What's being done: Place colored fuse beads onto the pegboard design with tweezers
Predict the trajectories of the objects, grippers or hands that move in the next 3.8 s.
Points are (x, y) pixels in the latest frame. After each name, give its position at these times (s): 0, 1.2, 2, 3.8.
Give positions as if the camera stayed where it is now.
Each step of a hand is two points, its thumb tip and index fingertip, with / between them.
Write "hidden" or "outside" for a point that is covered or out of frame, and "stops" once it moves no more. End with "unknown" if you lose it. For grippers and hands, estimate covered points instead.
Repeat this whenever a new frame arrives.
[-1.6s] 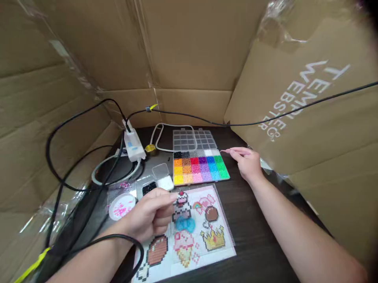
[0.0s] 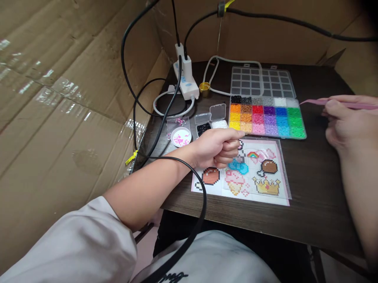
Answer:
pink tweezers: (341, 104) (340, 103) (347, 115) hidden
right hand: (321, 104)/(325, 98) (339, 100)/(361, 90) (334, 92)/(342, 92) unknown

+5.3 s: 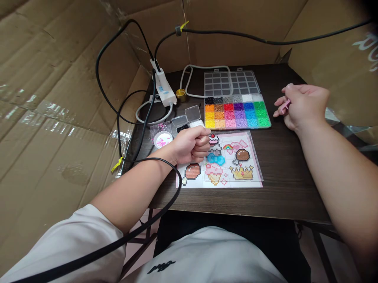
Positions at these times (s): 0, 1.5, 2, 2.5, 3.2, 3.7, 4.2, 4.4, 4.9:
pink tweezers: (286, 105) (277, 103) (277, 99) (283, 92) (288, 86) stops
right hand: (281, 86)/(282, 93) (272, 99)/(274, 93) (267, 95)/(270, 93) (271, 92)/(296, 71) (278, 80)/(281, 88) (276, 83)/(281, 86) (277, 83)/(285, 85) (277, 83)/(283, 86) (273, 84)/(279, 88)

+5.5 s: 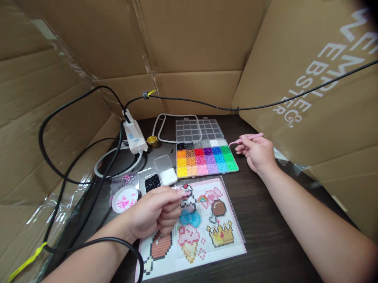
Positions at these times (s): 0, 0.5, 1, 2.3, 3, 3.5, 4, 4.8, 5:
pink tweezers: (247, 138) (247, 138) (245, 140) (245, 142) (250, 141) (255, 138) (245, 143) stops
right hand: (237, 134)/(240, 139) (237, 134)/(239, 140) (235, 135)/(238, 140) (237, 142)/(237, 144) (242, 140)/(242, 141) (248, 138)/(248, 140) (238, 142)/(241, 141) (235, 141)/(238, 140) (235, 141)/(238, 143)

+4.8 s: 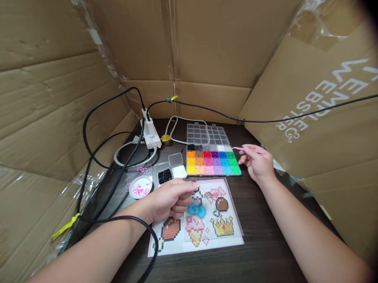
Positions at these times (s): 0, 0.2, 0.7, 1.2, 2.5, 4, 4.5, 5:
pink tweezers: (249, 150) (249, 150) (249, 151) (223, 167) stops
right hand: (242, 147)/(244, 147) (242, 147)/(244, 149) (241, 148)/(243, 149) (213, 169)/(211, 168) (212, 169)/(213, 169) stops

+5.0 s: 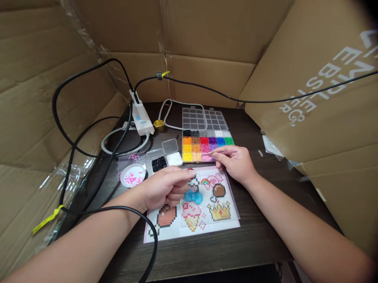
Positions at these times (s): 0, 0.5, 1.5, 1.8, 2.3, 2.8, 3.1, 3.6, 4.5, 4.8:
pink tweezers: (220, 153) (218, 153) (214, 149) (214, 150) (215, 150) (214, 150) (215, 150) (229, 146) (256, 195) (249, 199)
right hand: (211, 154)/(211, 155) (209, 154)/(209, 155) (203, 148)/(203, 148) (204, 148)/(203, 149) (204, 149)/(204, 149) (203, 148)/(203, 149) (204, 148)/(203, 148) (217, 144)/(216, 145) (244, 194)/(240, 193) (235, 198)/(231, 196)

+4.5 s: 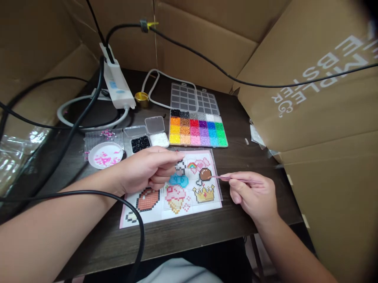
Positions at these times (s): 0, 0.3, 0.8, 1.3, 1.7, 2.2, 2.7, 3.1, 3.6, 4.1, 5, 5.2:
pink tweezers: (240, 179) (233, 183) (229, 185) (228, 185) (232, 173) (207, 133) (203, 133) (201, 133) (201, 134) (214, 132) (230, 186) (227, 186)
right hand: (229, 179)/(225, 178) (219, 182)/(215, 181) (216, 184)/(212, 183) (215, 184)/(211, 183) (224, 171)/(224, 169) (194, 129)/(194, 131) (191, 130)/(191, 132) (190, 129)/(191, 131) (191, 130)/(192, 132) (201, 128)/(201, 130) (219, 183)/(216, 182) (215, 185)/(212, 184)

